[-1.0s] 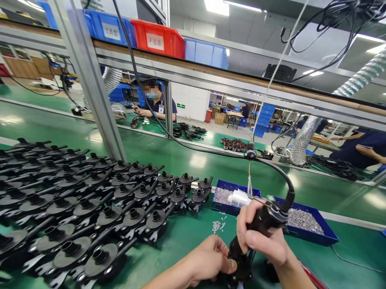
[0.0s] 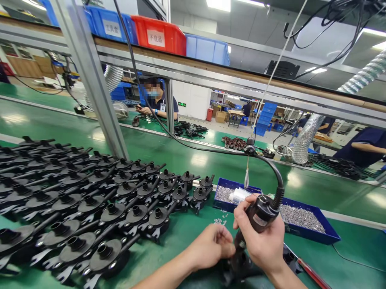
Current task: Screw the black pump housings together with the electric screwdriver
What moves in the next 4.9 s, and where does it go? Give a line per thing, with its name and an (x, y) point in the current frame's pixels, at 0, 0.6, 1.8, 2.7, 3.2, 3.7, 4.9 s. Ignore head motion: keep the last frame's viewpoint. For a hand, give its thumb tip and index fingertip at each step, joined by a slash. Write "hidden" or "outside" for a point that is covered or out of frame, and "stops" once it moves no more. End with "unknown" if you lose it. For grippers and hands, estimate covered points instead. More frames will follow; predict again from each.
black electric screwdriver: (258, 218) (278, 223) (273, 229) (264, 225) (266, 228) (270, 226) (269, 229)
black pump housing: (239, 267) (239, 269) (242, 272) (243, 272) (242, 272) (243, 277) (243, 277)
left hand: (238, 248)/(230, 243) (221, 229)/(223, 236) (237, 277)/(230, 262) (249, 277)/(233, 270) (239, 276)/(233, 258) (236, 257)/(231, 255) (207, 224)/(214, 224)
right hand: (238, 206)/(246, 201) (254, 208)/(267, 200) (251, 214)/(262, 205) (243, 217)/(251, 208) (249, 227)/(252, 217) (251, 218)/(254, 213) (247, 224)/(250, 213)

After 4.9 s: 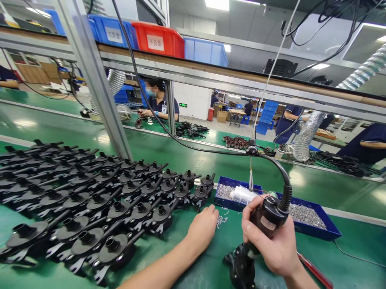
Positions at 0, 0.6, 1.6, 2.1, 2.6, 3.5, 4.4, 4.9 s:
black electric screwdriver: (265, 222) (265, 224) (262, 226) (267, 226) (263, 228) (277, 227) (273, 229) (271, 227)
left hand: (209, 221)/(215, 221) (232, 258)/(228, 259) unknown
right hand: (244, 217)/(248, 208) (244, 222)/(248, 211) (240, 224)/(244, 215) (246, 225)/(251, 215) (243, 233)/(247, 219) (256, 212)/(263, 210) (253, 216)/(258, 212) (251, 215)/(256, 209)

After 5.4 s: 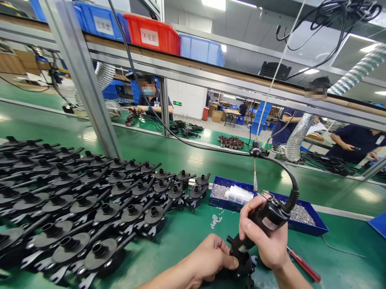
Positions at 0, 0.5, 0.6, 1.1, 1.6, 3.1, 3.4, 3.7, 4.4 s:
black electric screwdriver: (264, 223) (257, 219) (258, 218) (262, 220) (258, 221) (266, 210) (268, 207) (281, 218) (267, 219)
black pump housing: (240, 264) (240, 264) (238, 264) (233, 246) (233, 245) (232, 243) (232, 244) (231, 240) (231, 239)
left hand: (242, 266)/(229, 258) (244, 270)/(233, 251) (248, 278)/(239, 247) (241, 265)/(235, 218) (247, 256)/(243, 223) (237, 255)/(231, 220) (238, 255)/(231, 219) (238, 246)/(232, 217) (239, 246)/(231, 219)
right hand: (245, 216)/(250, 211) (240, 215)/(245, 208) (240, 215)/(244, 209) (249, 208)/(255, 206) (235, 225)/(238, 220) (248, 208)/(252, 210) (250, 202)/(255, 204) (261, 213)/(266, 210) (247, 218)/(252, 217)

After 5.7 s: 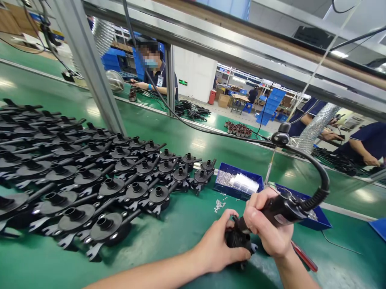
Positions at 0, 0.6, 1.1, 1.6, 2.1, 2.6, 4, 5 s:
black electric screwdriver: hidden (293, 228) (279, 233) (321, 226) (330, 220) (327, 219) (332, 233) (301, 223)
black pump housing: (238, 241) (241, 242) (240, 246) (242, 255) (245, 244) (249, 238) (287, 273) (287, 273)
black pump housing: (201, 177) (201, 177) (201, 177) (201, 177) (201, 177) (201, 177) (205, 181) (241, 264)
left hand: (251, 261)/(242, 221) (249, 265)/(242, 215) (251, 267)/(247, 216) outside/(239, 211) (244, 246)/(223, 204) (226, 227)/(238, 226) (201, 186)/(206, 178) (212, 209)/(213, 215)

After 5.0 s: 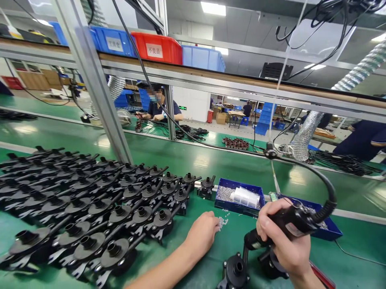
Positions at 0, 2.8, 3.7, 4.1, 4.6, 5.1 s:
black electric screwdriver: (283, 226) (258, 226) (279, 232) (271, 235) (269, 235) (265, 228)
left hand: (215, 227)/(217, 234) (236, 242)/(230, 240) (224, 224)/(226, 230) (222, 242)/(225, 247) (237, 279)/(225, 276) (246, 282)/(234, 268)
right hand: (262, 215)/(268, 216) (236, 217)/(242, 210) (255, 216)/(263, 213) (250, 218)/(256, 216) (247, 219)/(253, 218) (247, 213)/(253, 212)

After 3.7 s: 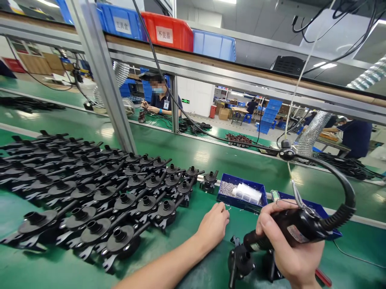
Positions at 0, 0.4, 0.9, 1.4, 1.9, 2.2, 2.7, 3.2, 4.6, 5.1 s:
black electric screwdriver: (288, 229) (280, 231) (277, 231) (274, 224) (266, 222) (273, 226) (275, 226) (282, 228) (279, 231) (278, 230)
black pump housing: (241, 262) (241, 262) (241, 263) (245, 268) (247, 267) (249, 267) (249, 266) (250, 272) stops
left hand: (226, 218)/(227, 224) (224, 235)/(227, 240) (238, 271)/(226, 267) (248, 274)/(235, 260) (251, 271)/(233, 258) (252, 270)/(235, 259) (247, 275)/(246, 255) (225, 224)/(228, 220) (246, 271)/(232, 261) (252, 277)/(234, 263)
right hand: (263, 212)/(272, 210) (258, 214)/(264, 212) (255, 215)/(261, 214) (256, 209)/(261, 208) (247, 209)/(253, 210) (253, 215)/(253, 210) (256, 216)/(259, 211) (259, 215)/(263, 214) (254, 221)/(256, 214) (256, 221)/(259, 218)

